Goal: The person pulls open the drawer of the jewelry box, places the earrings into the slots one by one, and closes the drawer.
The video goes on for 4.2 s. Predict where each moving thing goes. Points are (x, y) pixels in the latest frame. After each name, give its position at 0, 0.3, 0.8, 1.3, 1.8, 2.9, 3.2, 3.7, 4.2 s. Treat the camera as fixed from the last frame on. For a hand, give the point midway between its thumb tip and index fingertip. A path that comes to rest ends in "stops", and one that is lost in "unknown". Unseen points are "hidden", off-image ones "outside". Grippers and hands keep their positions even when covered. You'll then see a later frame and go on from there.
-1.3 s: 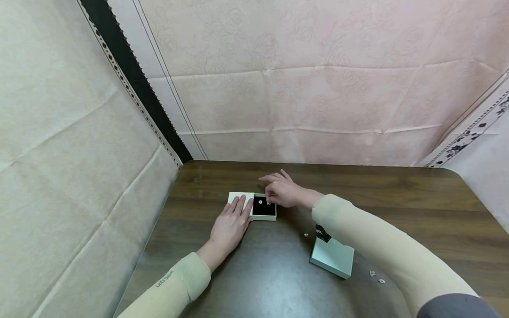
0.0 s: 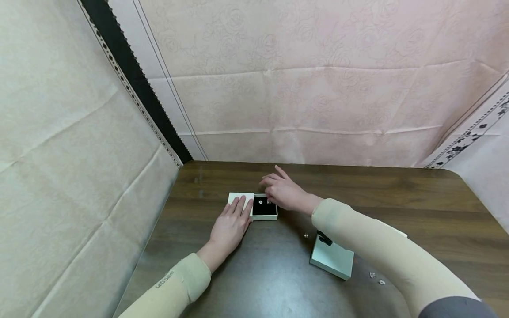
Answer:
right hand: (267, 199) (266, 198) (266, 198) (267, 198) (268, 198) (281, 203) (280, 206) stops

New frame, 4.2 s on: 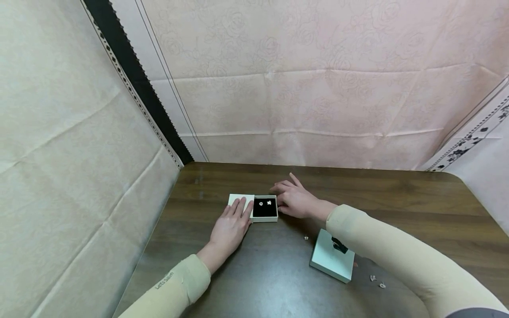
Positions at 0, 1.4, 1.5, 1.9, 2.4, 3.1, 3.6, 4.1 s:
white drawer jewelry box: (253, 208) (251, 208) (251, 208) (250, 207) (249, 208) (246, 206) (244, 206) (241, 206)
right hand: (278, 209) (274, 211) (274, 211) (270, 210) (268, 209) (263, 210) (258, 209) (255, 209)

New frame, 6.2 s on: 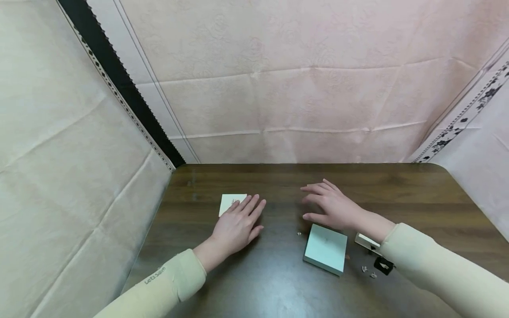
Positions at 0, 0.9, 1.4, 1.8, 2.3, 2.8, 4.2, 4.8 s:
mint green drawer jewelry box: (325, 248) (325, 248) (327, 248) (326, 246) (322, 238) (319, 227) (308, 207) (299, 204)
left hand: (262, 215) (267, 230) (267, 239) unknown
right hand: (301, 211) (312, 246) (316, 258) (316, 257) (316, 248) (312, 237) (306, 216) (297, 211)

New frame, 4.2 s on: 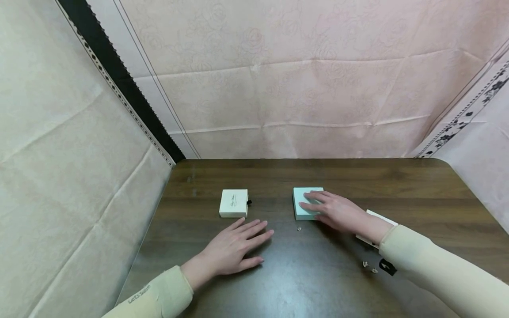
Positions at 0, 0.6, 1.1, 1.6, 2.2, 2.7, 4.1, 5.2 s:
mint green drawer jewelry box: (309, 203) (299, 200) (291, 200) stops
right hand: (306, 212) (298, 207) (288, 208) (286, 209) (301, 202) (312, 200) (311, 199) (306, 201)

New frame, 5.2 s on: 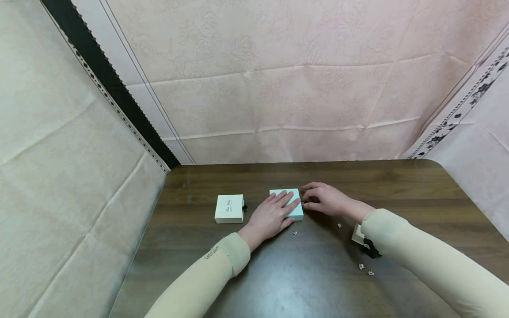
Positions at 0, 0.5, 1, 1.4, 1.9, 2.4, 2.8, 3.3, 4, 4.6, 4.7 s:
mint green drawer jewelry box: (286, 204) (286, 204) (286, 204) (287, 204) (290, 204) (295, 204) stops
right hand: (301, 204) (301, 205) (303, 204) (306, 204) (310, 204) (320, 204) (322, 204) (324, 205) stops

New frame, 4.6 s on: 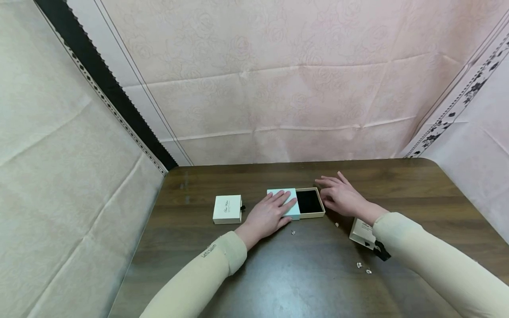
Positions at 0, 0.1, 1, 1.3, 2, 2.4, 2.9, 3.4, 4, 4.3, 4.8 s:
right hand: (324, 202) (324, 202) (324, 203) (319, 206) (304, 229) (299, 235) (294, 234) stops

